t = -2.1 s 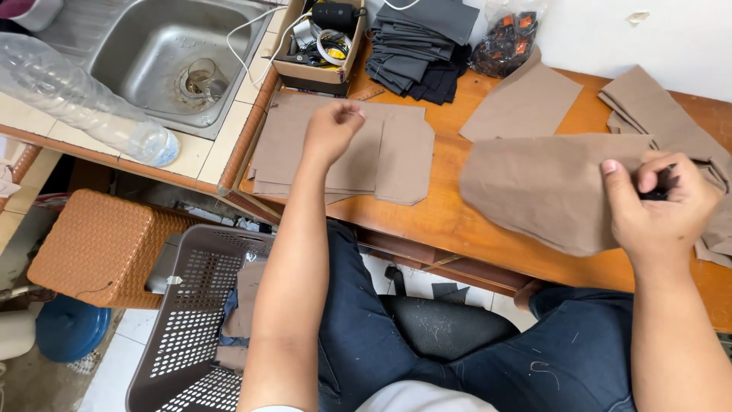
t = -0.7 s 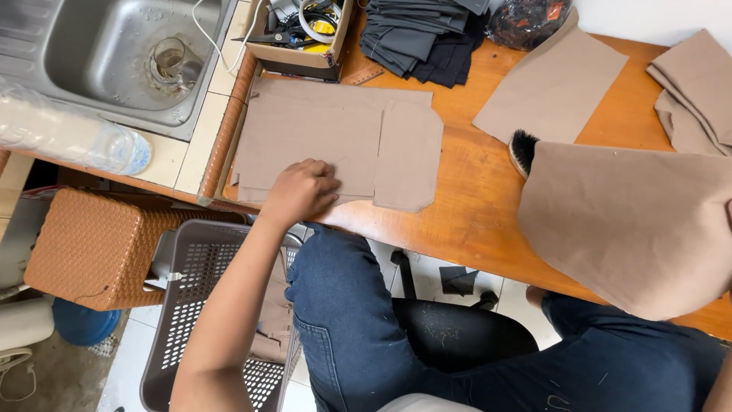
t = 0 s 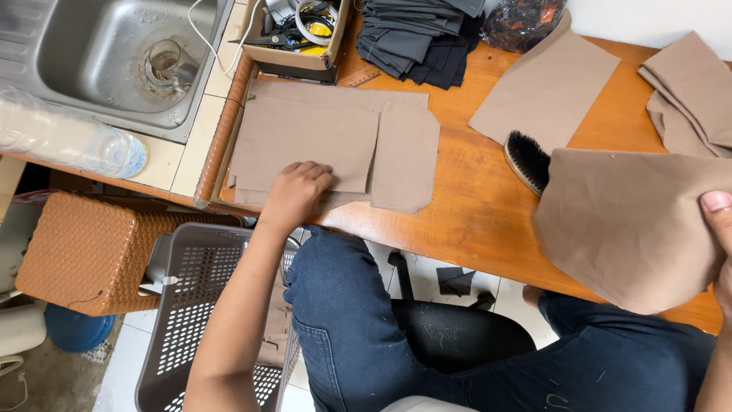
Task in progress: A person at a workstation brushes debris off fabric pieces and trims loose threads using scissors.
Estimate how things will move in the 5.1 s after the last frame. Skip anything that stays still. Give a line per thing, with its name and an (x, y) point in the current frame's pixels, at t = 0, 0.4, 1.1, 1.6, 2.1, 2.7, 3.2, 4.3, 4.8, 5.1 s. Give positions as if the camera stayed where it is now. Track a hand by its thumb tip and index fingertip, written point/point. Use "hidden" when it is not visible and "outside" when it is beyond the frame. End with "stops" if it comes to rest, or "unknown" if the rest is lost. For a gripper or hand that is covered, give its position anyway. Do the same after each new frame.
black thread snips: hidden hidden (725, 236) (447, 194) (414, 235) (354, 104) (383, 144) (389, 153) (391, 134) (394, 118)
tan fabric piece: (631, 223) (635, 227) (614, 229) (405, 254) (332, 140) (228, 125) (290, 151) (307, 147) (309, 150) (315, 150)
left hand: (323, 185)/(332, 180) (343, 196)/(338, 185) (347, 178)/(351, 170) (425, 228)/(454, 199) (273, 131)/(307, 109) (157, 126)/(170, 115) (241, 171)/(228, 168) (251, 162)/(236, 154) (254, 147)/(248, 139) (291, 122)/(295, 118)
right hand: (707, 192)/(701, 176) (706, 193)/(707, 156) (657, 203)/(713, 235) (401, 190)/(457, 192) (403, 174)/(385, 189) (318, 114)/(350, 94) (359, 165)/(377, 148) (373, 161)/(383, 161) (372, 145)/(385, 147) (378, 131)/(388, 128)

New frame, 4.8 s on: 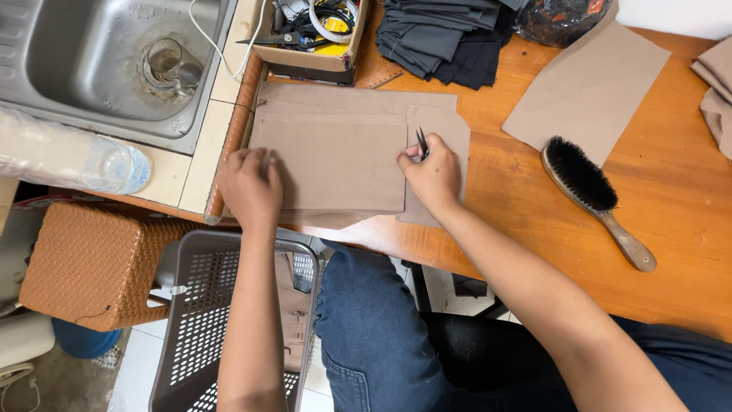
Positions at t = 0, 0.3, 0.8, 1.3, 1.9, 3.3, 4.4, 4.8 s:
black thread snips: (422, 144) (424, 126) (406, 119) (411, 110) (406, 103) hidden hidden hidden
tan fabric piece: (334, 166) (339, 165) (341, 162) (339, 157) (340, 153) (349, 178) stops
tan fabric piece: (588, 89) (588, 89) (588, 89) (588, 89) (588, 89) (588, 89) (588, 89) (576, 137)
wooden brush with black bristles: (592, 197) (592, 197) (592, 197) (592, 197) (592, 197) (633, 209) outside outside
left hand: (271, 162)/(264, 154) (310, 132)/(314, 128) (314, 131)/(312, 117) (308, 121)/(305, 121) (350, 139)/(347, 120) (414, 231)/(424, 196) (419, 335)/(440, 291) (553, 361)/(523, 303)
right hand: (401, 157)/(416, 159) (405, 139)/(418, 137) (399, 139)/(404, 131) (400, 123)/(408, 120) (393, 123)/(408, 117) (627, 242)/(651, 237) (670, 181)/(676, 186) (598, 218)/(593, 225)

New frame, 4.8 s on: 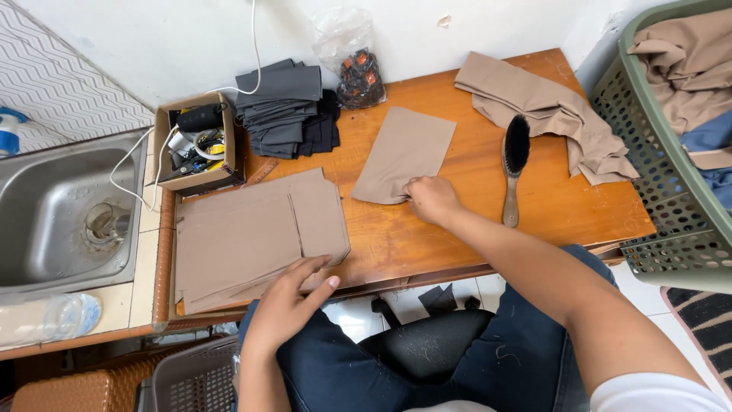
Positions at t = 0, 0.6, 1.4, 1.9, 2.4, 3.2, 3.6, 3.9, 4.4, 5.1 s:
black thread snips: hidden (500, 160) (442, 186) (442, 188) (564, 130) (570, 128) (560, 129) (546, 133) (542, 129) (507, 171)
tan fabric piece: (404, 154) (452, 227) (396, 185) (412, 211) (424, 183) (446, 196) (444, 193) (413, 181) (420, 140) (421, 212)
left hand: (335, 279)/(332, 260) (425, 205)/(430, 196) (392, 188)/(397, 175) (402, 191)/(404, 192) (275, 164)/(281, 168) (312, 180)/(319, 177) (318, 173)/(323, 178) (273, 169)/(277, 169) (266, 157)/(273, 161) (381, 234)/(376, 233)
right hand: (417, 198)/(417, 204) (480, 164)/(504, 169) (402, 179)/(440, 199) (396, 198)/(441, 205) (534, 111)/(559, 135) (562, 112)/(560, 133) (532, 116)/(545, 138) (526, 115)/(540, 141) (534, 110)/(559, 134) (488, 191)/(504, 184)

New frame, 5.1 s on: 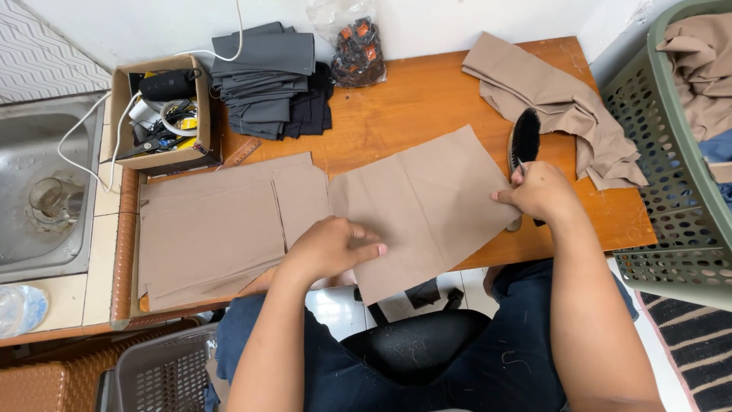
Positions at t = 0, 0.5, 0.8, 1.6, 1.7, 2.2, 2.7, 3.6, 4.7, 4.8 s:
black thread snips: (525, 177) (477, 220) (492, 181) (468, 204) (469, 207) (475, 210) (490, 201) (481, 216) (443, 231) (444, 231)
tan fabric piece: (421, 212) (397, 247) (429, 223) (393, 238) (395, 244) (395, 215) (402, 222) (388, 224) (380, 243) (382, 244)
left hand: (383, 248)/(375, 242) (434, 260)/(427, 218) (408, 212)/(406, 221) (409, 218)/(412, 230) (394, 222)/(409, 235) (348, 162)/(357, 178) (351, 178)/(346, 180) (400, 238)/(376, 207) (383, 204)/(384, 204) (397, 223)/(386, 205)
right hand: (501, 198)/(521, 193) (440, 248)/(485, 236) (443, 194)/(493, 195) (417, 215)/(469, 225) (418, 219)/(473, 224) (437, 224)/(482, 228) (448, 221)/(496, 221) (507, 171)/(473, 208) (411, 244)/(409, 239) (415, 244)/(412, 238)

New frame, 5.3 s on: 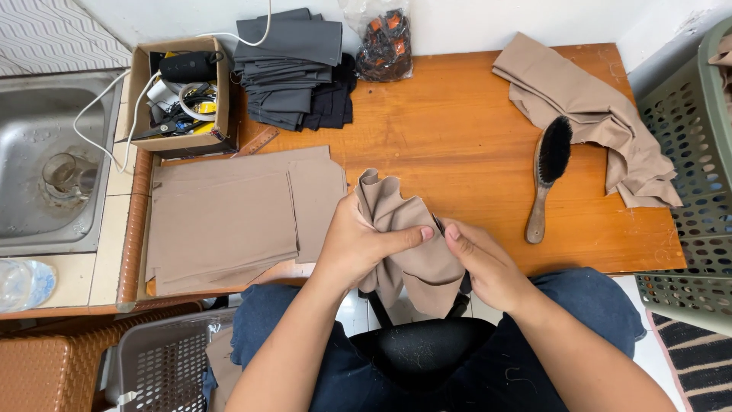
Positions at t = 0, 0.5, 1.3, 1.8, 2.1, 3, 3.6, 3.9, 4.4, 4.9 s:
left hand: (433, 232)/(403, 209) (422, 233)/(399, 217) (422, 233)/(395, 216) (424, 233)/(399, 215) (430, 235)/(406, 214) (409, 210)/(403, 214) (425, 235)/(412, 229) (417, 220)/(407, 221) (438, 246)/(423, 217) (429, 245)/(419, 214)
right hand: (445, 218)/(402, 228) (450, 227)/(417, 253) (451, 224)/(429, 258) (450, 222)/(433, 260) (447, 220)/(435, 260) (433, 237)/(435, 243) (432, 247)/(437, 253) (433, 248)/(438, 254) (432, 224)/(413, 242) (446, 230)/(419, 256)

